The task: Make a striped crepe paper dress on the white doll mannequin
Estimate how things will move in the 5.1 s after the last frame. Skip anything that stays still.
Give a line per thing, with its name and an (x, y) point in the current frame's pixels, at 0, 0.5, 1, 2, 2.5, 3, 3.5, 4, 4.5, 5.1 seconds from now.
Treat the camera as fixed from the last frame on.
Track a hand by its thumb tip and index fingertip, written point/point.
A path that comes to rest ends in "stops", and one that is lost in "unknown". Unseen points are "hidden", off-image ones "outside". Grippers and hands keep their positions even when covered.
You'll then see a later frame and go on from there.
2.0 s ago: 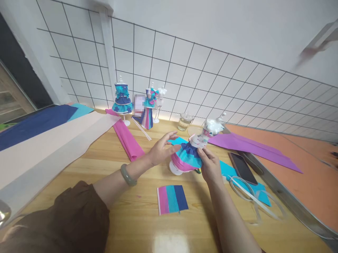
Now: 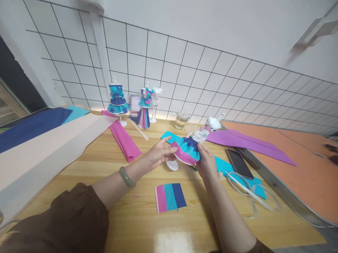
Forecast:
white doll mannequin with striped skirt: (194, 143) (195, 143) (194, 143) (180, 123) (171, 131) (172, 132) (172, 131) (173, 133) (169, 134) (169, 133)
left hand: (178, 148)/(172, 137) (179, 152)/(173, 138) (178, 152)/(174, 136) (159, 142)/(160, 145) (148, 137)/(150, 140) (148, 138)/(151, 139) (148, 132)/(149, 133) (179, 134)/(173, 114) (174, 135)/(173, 122) (175, 133)/(173, 119)
right hand: (198, 143)/(193, 139) (199, 143)/(192, 138) (198, 143)/(193, 139) (183, 123)/(180, 121) (173, 131)/(169, 126) (180, 132)/(178, 125) (188, 146)/(185, 142) (185, 146)/(182, 144) (183, 149)/(182, 144) (182, 150)/(180, 145)

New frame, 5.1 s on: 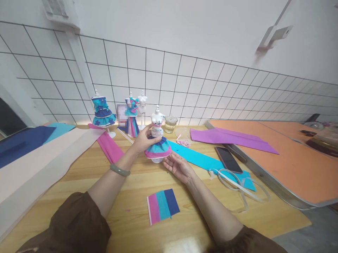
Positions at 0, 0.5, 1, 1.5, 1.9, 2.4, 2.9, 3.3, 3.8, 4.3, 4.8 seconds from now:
white doll mannequin with striped skirt: (157, 139) (160, 138) (158, 139) (159, 139) (160, 140) (159, 140) (159, 140) (160, 141) (156, 138) (150, 138) (151, 143)
right hand: (171, 155)/(169, 150) (169, 158)/(168, 149) (170, 158)/(169, 150) (170, 157)/(168, 155) (166, 160)/(165, 161) (163, 162)/(161, 163) (160, 165)/(158, 165) (158, 166)/(157, 166) (157, 168)/(154, 168) (164, 161)/(164, 163) (166, 159)/(164, 155)

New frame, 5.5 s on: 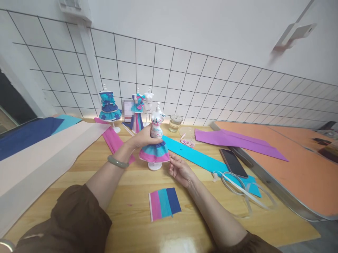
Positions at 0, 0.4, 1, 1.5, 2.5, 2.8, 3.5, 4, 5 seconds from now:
white doll mannequin with striped skirt: (156, 141) (156, 140) (161, 135) (165, 137) stops
small pink, teal and navy striped paper piece: (165, 203) (165, 203) (165, 203) (165, 203) (165, 203) (165, 203) (165, 203) (165, 203) (165, 212)
left hand: (163, 141)/(163, 126) (164, 138)/(162, 126) (166, 132)/(164, 125) (168, 134)/(166, 124) (141, 130)/(145, 131) (143, 152)/(147, 154) (156, 157)/(158, 157) (159, 158)/(159, 157) (156, 166)/(156, 162)
right hand: (169, 159)/(168, 152) (170, 158)/(169, 154) (168, 158)/(168, 160) (167, 163)/(164, 156) (157, 186)/(155, 180) (154, 193)/(149, 188) (160, 173)/(161, 176) (157, 176)/(158, 178) (153, 203)/(146, 201)

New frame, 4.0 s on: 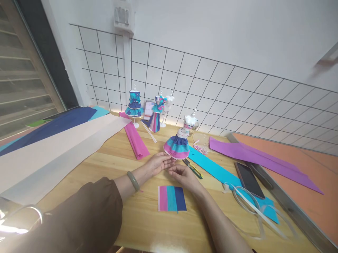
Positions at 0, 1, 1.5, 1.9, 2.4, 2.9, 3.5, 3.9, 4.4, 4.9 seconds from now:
small pink, teal and navy striped paper piece: (172, 199) (171, 206) (166, 218) (167, 217) (169, 184) (169, 182) (169, 180) (178, 174) (210, 157) (215, 157)
left hand: (172, 157)/(171, 156) (168, 163)/(168, 159) (170, 166)/(171, 163) (170, 166)/(171, 163) (172, 175)/(175, 168) (171, 173)/(173, 168) (170, 169)/(170, 171) (171, 169)/(172, 166) (170, 169)/(171, 168) (164, 159)/(165, 162)
right hand: (168, 172)/(168, 174) (162, 194)/(156, 191) (162, 196)/(161, 194) (161, 195)/(162, 199) (172, 170)/(174, 173) (175, 166)/(174, 166) (174, 168)/(174, 165) (184, 163)/(183, 160) (220, 159)/(222, 158) (216, 158)/(223, 155)

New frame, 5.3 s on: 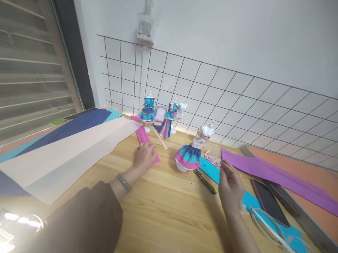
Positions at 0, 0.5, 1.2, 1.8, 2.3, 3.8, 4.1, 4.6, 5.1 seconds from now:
folded pink crepe paper strip: (145, 140) (148, 145) (158, 167) (158, 167) (158, 167) (160, 177) (160, 185) (158, 180) (158, 179)
left hand: (155, 151)/(157, 147) (156, 156)/(157, 158) (180, 184)/(181, 187) (177, 166)/(176, 165) (179, 161)/(178, 158) (184, 188)/(181, 184) (182, 187)/(178, 190) (180, 182)/(176, 186) (181, 184)/(177, 186)
right hand: (222, 170)/(221, 164) (208, 174)/(203, 170) (181, 185)/(176, 189) (183, 176)/(181, 175) (190, 172)/(189, 174) (202, 200)/(196, 195) (191, 195)/(186, 194) (185, 196)/(184, 198) (187, 190)/(185, 191)

